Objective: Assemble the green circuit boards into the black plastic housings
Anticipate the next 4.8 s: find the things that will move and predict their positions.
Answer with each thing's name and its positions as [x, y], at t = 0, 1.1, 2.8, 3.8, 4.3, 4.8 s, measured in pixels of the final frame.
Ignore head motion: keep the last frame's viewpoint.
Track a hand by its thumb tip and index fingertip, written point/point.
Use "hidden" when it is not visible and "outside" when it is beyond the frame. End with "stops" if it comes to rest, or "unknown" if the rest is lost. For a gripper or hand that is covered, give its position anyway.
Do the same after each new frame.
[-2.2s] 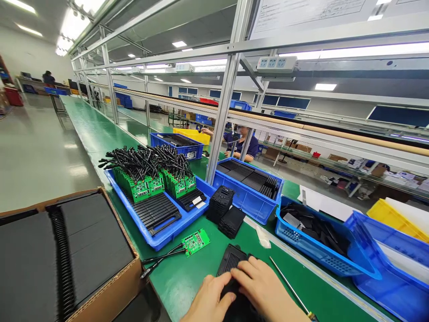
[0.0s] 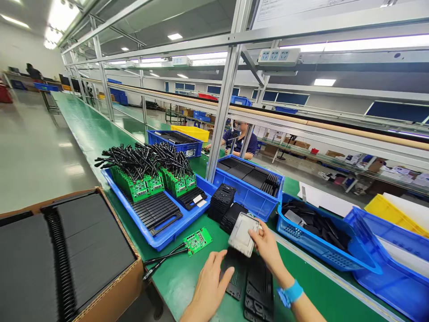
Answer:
black plastic housing cover: [243, 234] [235, 215] hidden hidden hidden hidden
black vented housing shell: [234, 273] [232, 270] [259, 280] [249, 286] [243, 285] hidden
left hand: [229, 267]/[228, 256] [228, 258]/[229, 267] [226, 264]/[224, 250] [231, 297]/[236, 257] [227, 292]/[237, 261] unknown
right hand: [247, 228]/[250, 220] [264, 255]/[256, 253] unknown

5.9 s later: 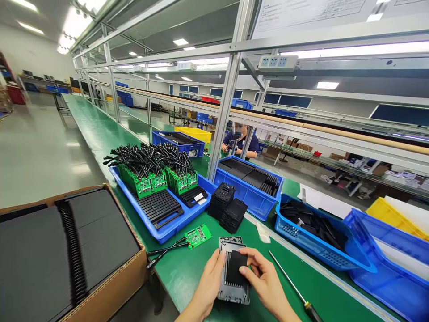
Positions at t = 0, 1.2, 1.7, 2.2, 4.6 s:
black vented housing shell: [233, 271] [211, 250] hidden hidden hidden
left hand: [226, 251]/[229, 249] [209, 245]/[205, 239] unknown
right hand: [240, 267]/[237, 255] [244, 204]/[245, 206] [293, 211]/[295, 210] [287, 227]/[284, 227] [286, 228]/[283, 228]

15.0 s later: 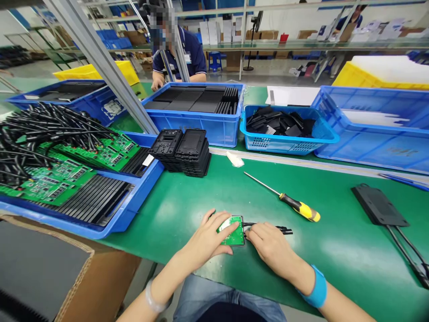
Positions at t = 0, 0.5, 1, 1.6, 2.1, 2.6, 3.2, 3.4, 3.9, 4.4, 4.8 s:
green circuit board with cables: [231, 231] [231, 232] [231, 232] [232, 231] [232, 231] [232, 232] [223, 229] [224, 228] [218, 232] [217, 230] [228, 236]
yellow and black screwdriver: [285, 198] [285, 198] [285, 198] [285, 198] [285, 198] [285, 198] [278, 212] [256, 208] [216, 224] [234, 241] [255, 241]
black plastic housing base: [242, 233] [242, 234] [242, 234] [242, 233] [241, 232] [242, 233] [224, 232] [223, 231] [213, 237] [212, 233] [231, 239]
left hand: [230, 252]/[237, 225] [233, 254]/[239, 226] [234, 253]/[238, 226] [236, 247]/[239, 232] [235, 262]/[239, 233] [234, 255]/[239, 234] [256, 300]/[240, 234] [247, 287]/[242, 234] [249, 287]/[242, 234] [255, 302]/[241, 235] [232, 265]/[232, 209]
right hand: [249, 236]/[248, 240] [249, 229]/[247, 227] [249, 228]/[249, 232] [250, 239]/[243, 235] [251, 237]/[243, 236] [262, 218]/[257, 213] [255, 203]/[262, 208] [236, 209]/[243, 213] [201, 216]/[207, 220] [217, 233]/[219, 238] [234, 240]/[239, 247]

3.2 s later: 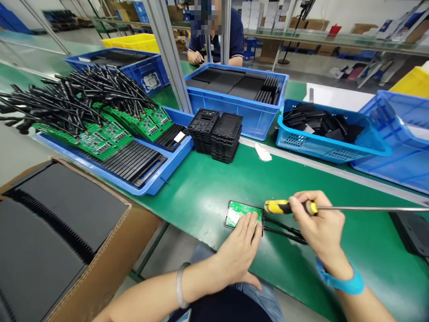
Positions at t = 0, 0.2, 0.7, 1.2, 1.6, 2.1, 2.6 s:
green circuit board with cables: [243, 216] [242, 214] [236, 216] [237, 214] [251, 222] [252, 221] [268, 203]
yellow and black screwdriver: [318, 208] [294, 200] [251, 205] [279, 222] [292, 230] [291, 188] [304, 194]
black plastic housing base: [243, 218] [241, 217] [230, 220] [230, 216] [253, 225] [260, 225] [268, 206]
left hand: [266, 285]/[261, 223] [257, 272]/[262, 224] [259, 273]/[262, 224] [266, 286]/[262, 224] [248, 249]/[261, 198] [252, 242]/[257, 223] [262, 196]/[272, 174]
right hand: [290, 196]/[295, 203] [268, 197]/[272, 203] [232, 196]/[235, 201] [253, 213]/[254, 219] [263, 226]/[266, 233] [296, 192]/[289, 189] [281, 206]/[265, 206]

